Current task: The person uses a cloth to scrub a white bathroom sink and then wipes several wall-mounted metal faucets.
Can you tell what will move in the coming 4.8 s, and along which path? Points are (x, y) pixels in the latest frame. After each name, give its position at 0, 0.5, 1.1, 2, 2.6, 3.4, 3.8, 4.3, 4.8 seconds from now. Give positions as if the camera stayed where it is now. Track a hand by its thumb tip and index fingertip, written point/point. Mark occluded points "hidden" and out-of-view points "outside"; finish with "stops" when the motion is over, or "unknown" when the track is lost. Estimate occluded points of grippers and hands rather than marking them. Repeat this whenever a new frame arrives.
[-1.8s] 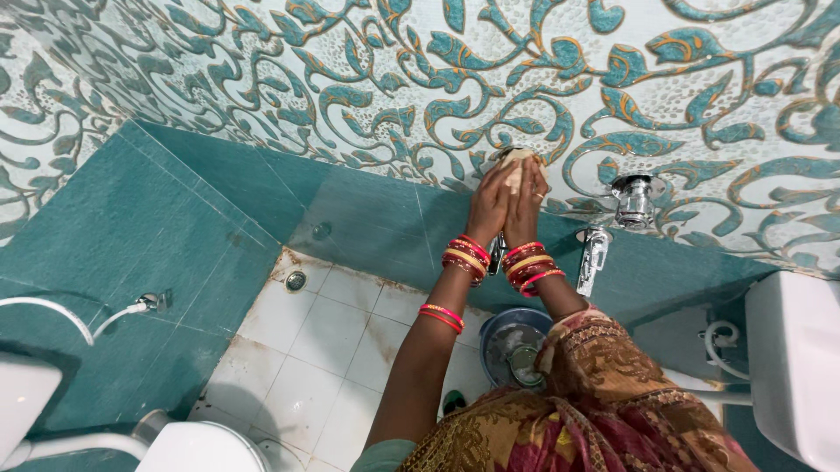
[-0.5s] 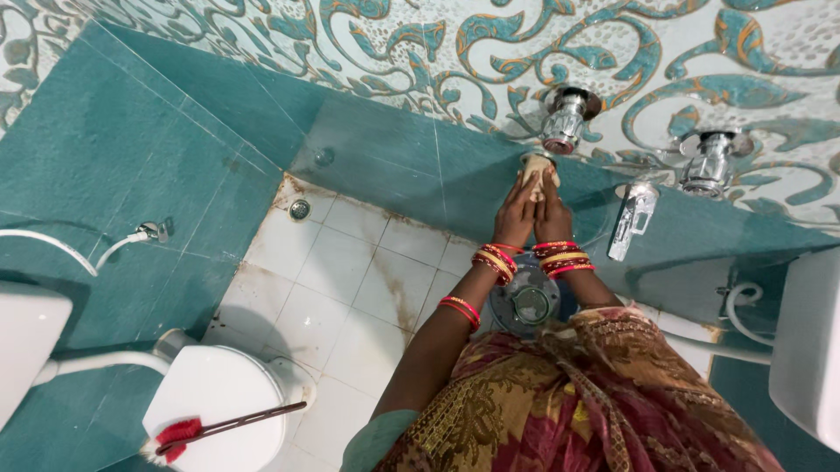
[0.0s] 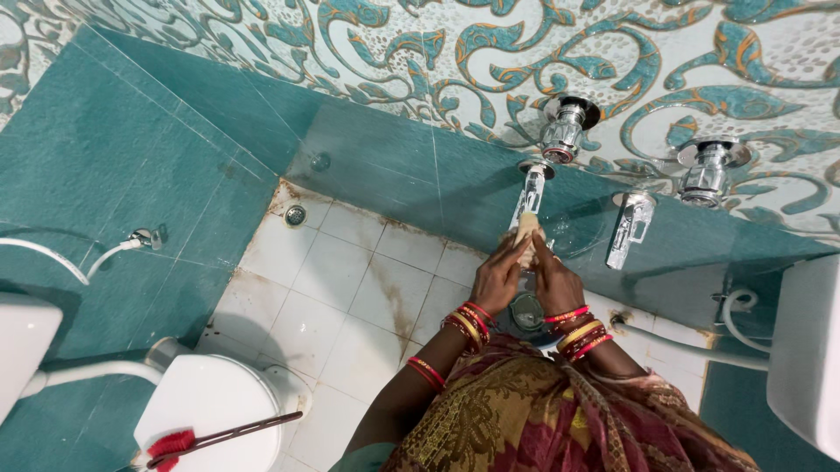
beige cleaning cloth: (526, 232) (537, 169) (575, 263) (619, 284) (639, 197) (620, 250) (614, 240) (618, 243) (616, 293)
left hand: (515, 260)/(527, 235) (527, 199)/(525, 173) (557, 297)/(570, 267) (606, 318)/(622, 289) (624, 227)/(624, 204) (608, 264)/(604, 238) (595, 235)/(610, 212) (598, 240)/(603, 222) (597, 287)/(602, 267)
right hand: (541, 270)/(539, 233) (534, 202)/(541, 173) (572, 300)/(578, 264) (614, 313)/(622, 292) (635, 229)/(644, 207) (634, 265)/(639, 237) (626, 249)/(637, 231) (622, 247)/(632, 234) (622, 300)/(631, 289)

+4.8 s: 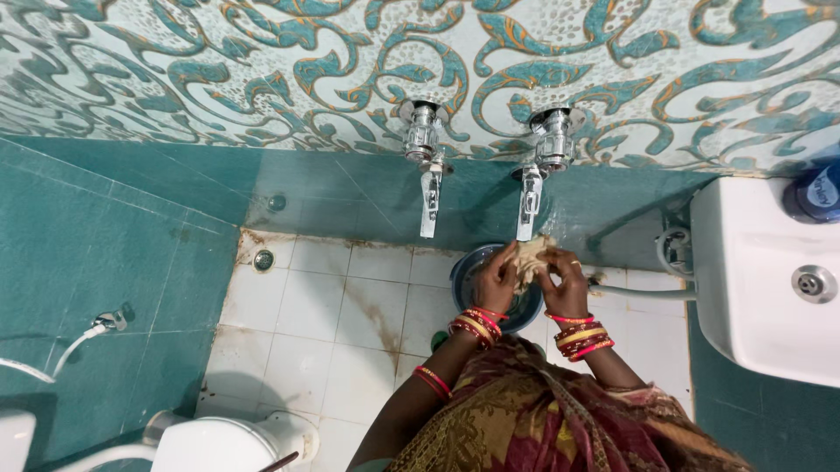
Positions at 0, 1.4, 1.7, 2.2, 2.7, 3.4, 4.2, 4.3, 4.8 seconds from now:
beige cleaning cloth: (530, 260) (531, 205) (524, 244) (456, 212) (433, 182) (423, 155) (536, 173) (541, 160) (527, 234)
left hand: (512, 258)/(513, 238) (522, 205)/(522, 185) (520, 251)/(519, 230) (438, 213)/(437, 193) (434, 203)/(424, 178) (425, 178)/(420, 156) (527, 201)/(526, 171) (535, 189)/(534, 158) (521, 260)/(522, 228)
right hand: (538, 264)/(543, 253) (531, 214)/(536, 196) (530, 256)/(532, 236) (480, 223)/(473, 201) (436, 204)/(440, 176) (425, 182)/(417, 153) (534, 204)/(532, 170) (538, 187)/(537, 155) (533, 259)/(530, 230)

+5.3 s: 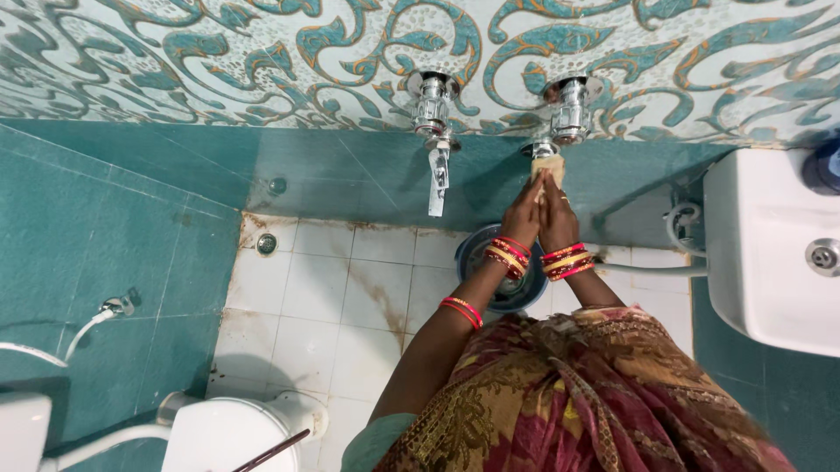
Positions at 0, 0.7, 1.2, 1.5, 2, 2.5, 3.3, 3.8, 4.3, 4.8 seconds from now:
beige cleaning cloth: (547, 173) (540, 203) (537, 205) (536, 228) (439, 160) (441, 222) (459, 248) (480, 270) (467, 273) (446, 211)
left hand: (538, 201)/(540, 173) (529, 214)/(524, 192) (526, 207)/(526, 195) (521, 239)/(523, 225) (432, 191)/(430, 168) (442, 234)/(428, 211) (447, 256)/(456, 240) (469, 273)/(479, 256) (445, 262)/(443, 248) (439, 220)/(429, 199)
right hand: (542, 203)/(548, 175) (540, 217)/(538, 193) (540, 211)/(539, 196) (541, 243)/(537, 217) (441, 194)/(433, 167) (450, 242)/(441, 218) (466, 262)/(454, 240) (474, 288)/(474, 248) (478, 264)/(484, 260) (457, 229)/(461, 201)

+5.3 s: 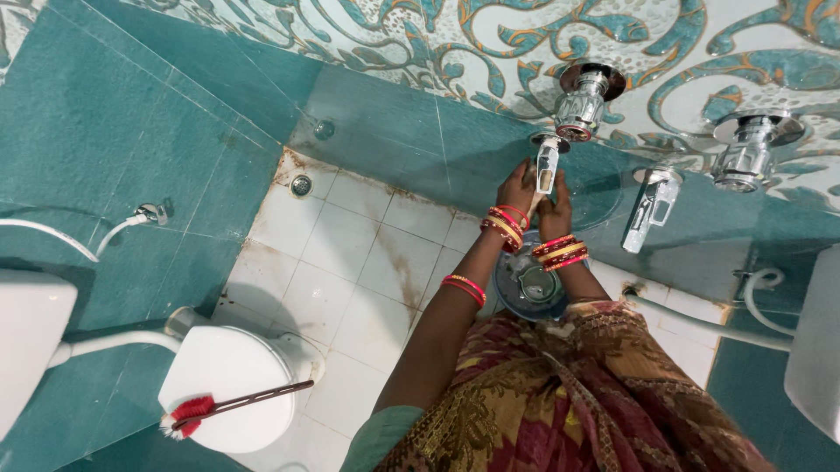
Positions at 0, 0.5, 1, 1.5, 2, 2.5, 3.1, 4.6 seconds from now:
beige cleaning cloth: (539, 197) (536, 194) (535, 198) (529, 273) (656, 181) (625, 268) (638, 227) (606, 255)
left hand: (535, 173)/(528, 160) (532, 173)/(525, 163) (530, 176)/(525, 165) (529, 262)/(524, 254) (649, 196)/(650, 164) (615, 278)/(618, 253) (626, 236)/(636, 215) (603, 262)/(599, 248)
right hand: (545, 201)/(559, 172) (541, 197)/(543, 177) (532, 198)/(538, 180) (536, 276)/(541, 250) (652, 201)/(678, 170) (628, 284)/(640, 253) (633, 243)/(653, 220) (609, 267)/(619, 251)

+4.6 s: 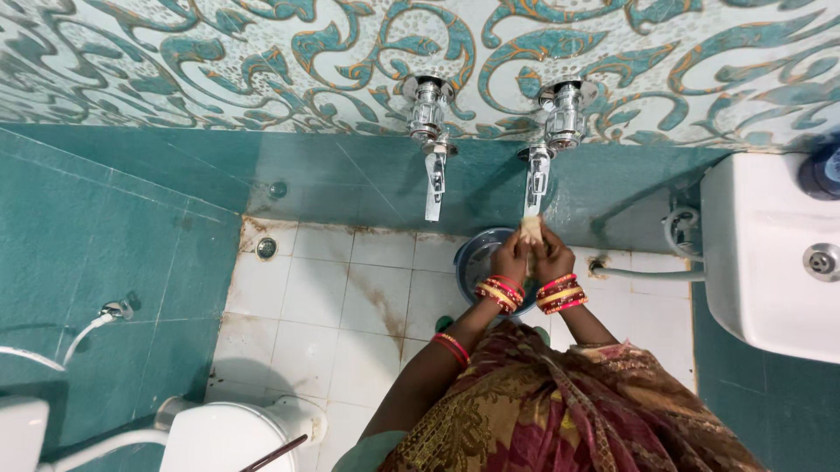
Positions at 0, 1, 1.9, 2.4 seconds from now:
beige cleaning cloth: (530, 232) (605, 99) (590, 97) (448, 129)
left hand: (527, 239)/(523, 228) (597, 118)/(607, 88) (604, 130)/(610, 107) (453, 160)/(444, 130)
right hand: (535, 242)/(542, 226) (584, 118)/(605, 91) (547, 140)/(562, 116) (469, 159)/(476, 120)

